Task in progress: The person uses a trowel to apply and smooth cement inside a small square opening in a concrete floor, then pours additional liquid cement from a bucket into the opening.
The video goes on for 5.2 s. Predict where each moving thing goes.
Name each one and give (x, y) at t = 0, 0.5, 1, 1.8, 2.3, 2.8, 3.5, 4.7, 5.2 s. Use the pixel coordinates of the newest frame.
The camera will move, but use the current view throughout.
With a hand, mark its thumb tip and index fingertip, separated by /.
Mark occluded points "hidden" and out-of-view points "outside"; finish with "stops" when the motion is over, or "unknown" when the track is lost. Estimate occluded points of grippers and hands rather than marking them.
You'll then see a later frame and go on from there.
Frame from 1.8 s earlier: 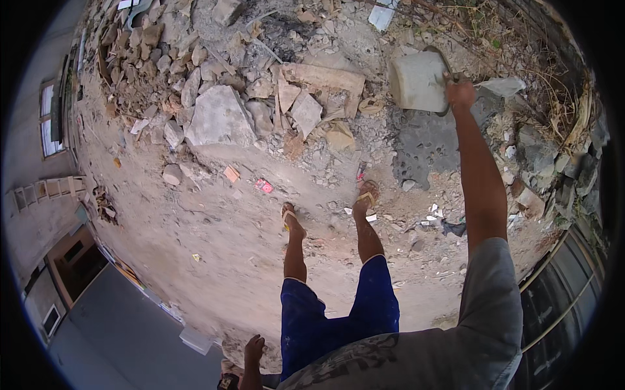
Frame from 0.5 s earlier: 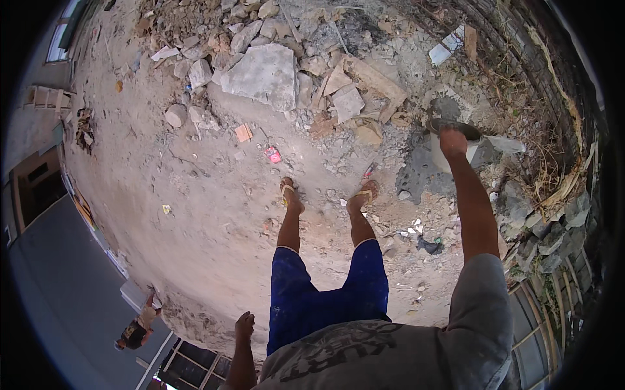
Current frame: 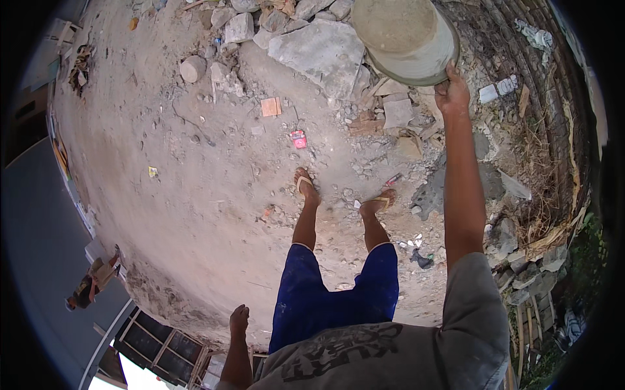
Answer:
large cement-coated bucket with wire handle: (405, 37) (349, 53) (349, 74) (109, 89) (103, 130) (94, 128) (69, 125) (53, 115) (53, 107)
left hand: (246, 309)/(245, 307) (246, 315)/(246, 313) (222, 289)/(227, 287) (171, 269)/(180, 268) (133, 245)/(140, 245) (98, 214)/(103, 215) (84, 204)/(89, 205) (61, 164)/(63, 165) (47, 147)/(49, 148)
right hand: (448, 63)/(445, 63) (375, 49)/(385, 54) (351, 80)/(357, 77) (112, 92)/(114, 89) (96, 130)/(99, 123) (91, 131)/(95, 129) (62, 119)/(63, 116) (50, 114)/(51, 112) (55, 107)/(56, 107)

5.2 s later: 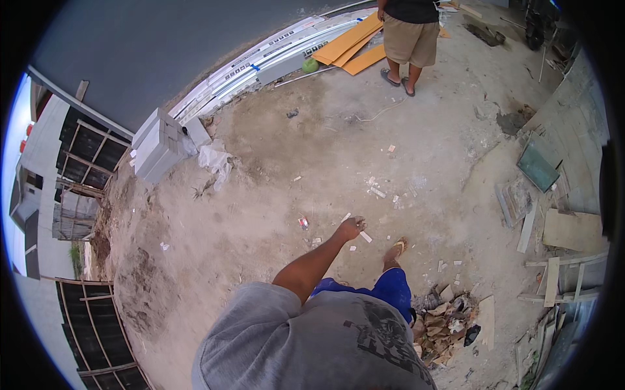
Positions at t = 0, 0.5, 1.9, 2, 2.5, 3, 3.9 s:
large cement-coated bucket with wire handle: (425, 332) (464, 273) (519, 120) (523, 114) (527, 95) (529, 82) (503, 17)
left hand: (366, 225)/(363, 219) (343, 218)/(343, 220) (442, 75)/(441, 76) (447, 72)/(445, 76) (478, 35)/(475, 37) (473, 35)/(470, 37) (503, 10)/(504, 14)
right hand: (405, 356)/(403, 359) (470, 280)/(467, 283) (523, 122)/(523, 124) (526, 115)/(526, 117) (523, 97)/(523, 100) (530, 80)/(531, 83) (507, 14)/(509, 13)

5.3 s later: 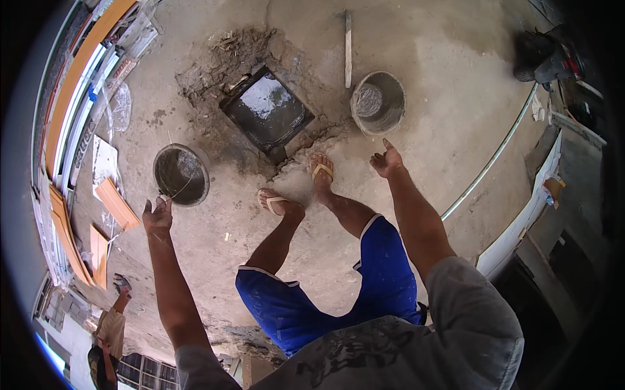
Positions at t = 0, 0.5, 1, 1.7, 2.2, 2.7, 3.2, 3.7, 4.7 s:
large cement-coated bucket with wire handle: (182, 175) (184, 155) stops
small greenish-gray worn bucket: (378, 102) (357, 101) (262, 115) (258, 97) (254, 96) (255, 111) (273, 115) (251, 89) (157, 153)
left hand: (149, 200)/(160, 200) (183, 204)/(187, 202) (204, 187)/(194, 198) (215, 185)/(218, 190) (215, 181)/(216, 188) (213, 180)/(212, 188) (210, 174)/(205, 181) (211, 175)/(198, 184) (211, 174)/(200, 182)
right hand: (384, 140)/(381, 151) (369, 130)/(368, 130) (280, 116)/(284, 115) (273, 107)/(272, 93) (272, 112)/(260, 100) (277, 114)/(259, 114) (287, 104)/(282, 101) (268, 75)/(262, 60) (174, 137)/(155, 146)

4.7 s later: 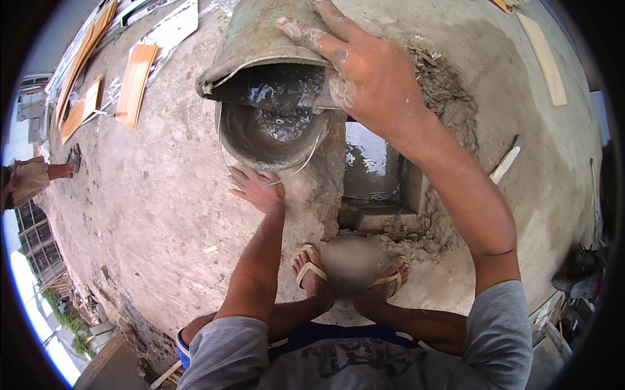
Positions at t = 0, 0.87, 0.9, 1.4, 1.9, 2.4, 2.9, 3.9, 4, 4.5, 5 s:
small greenish-gray worn bucket: (271, 51) (264, 95) (263, 94) (364, 73) (382, 165) (384, 149) (381, 142) (374, 176) (382, 173) (420, 88) (312, 51)
left hand: (263, 172)/(241, 167) (263, 170)/(239, 167) (263, 171)/(238, 168) (261, 171)/(235, 165) (262, 175)/(238, 168) (263, 175)/(253, 180) (261, 170)/(243, 177) (261, 176)/(240, 172) (260, 178)/(236, 172) (263, 171)/(238, 165) (266, 169)/(242, 164)
right hand: (332, 62)/(292, 31) (317, 123)/(275, 127) (315, 123)/(275, 127) (438, 97)/(451, 70) (403, 166)/(403, 151) (366, 165)/(386, 157) (375, 169)/(392, 152) (395, 174)/(393, 172) (407, 169)/(404, 163) (484, 116)/(496, 89) (382, 44)/(373, 2)

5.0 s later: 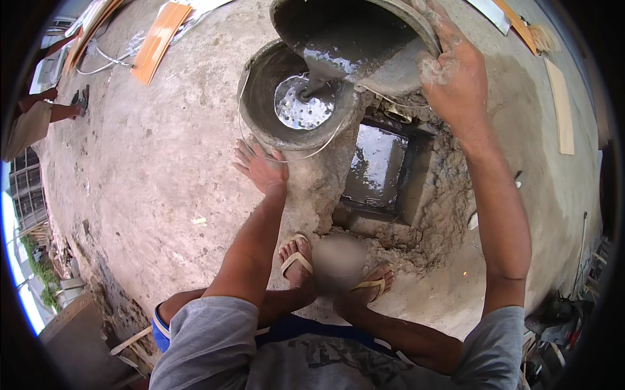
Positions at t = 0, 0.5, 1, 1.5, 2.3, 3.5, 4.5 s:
small greenish-gray worn bucket: (356, 41) (301, 47) (299, 76) (438, 122) (372, 148) (419, 155) (329, 82)
left hand: (271, 152)/(247, 142) (269, 153)/(247, 144) (268, 154)/(244, 144) (263, 151)/(240, 143) (269, 164)/(251, 159) (266, 155)/(241, 143) (265, 150)/(242, 141)
right hand: (423, 52)/(425, 12) (371, 68)/(332, 41) (356, 94)/(320, 84) (480, 154)/(487, 133) (389, 163)/(374, 148) (459, 156)/(457, 138) (398, 67)/(372, 36)

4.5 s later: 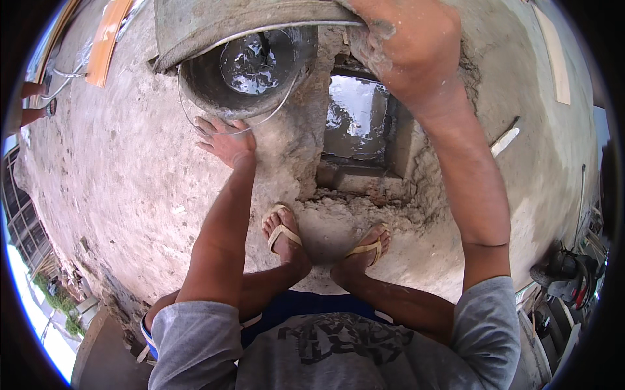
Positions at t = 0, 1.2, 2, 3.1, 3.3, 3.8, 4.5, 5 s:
small greenish-gray worn bucket: (249, 21) (362, 105) (365, 102) (375, 121) (416, 95) (370, 5) outside outside
right hand: outside (358, 115)/(369, 114) (352, 130)/(367, 110) (410, 125)/(408, 109) (462, 105)/(470, 84) (473, 0)/outside (318, 11)/outside (391, 7)/outside

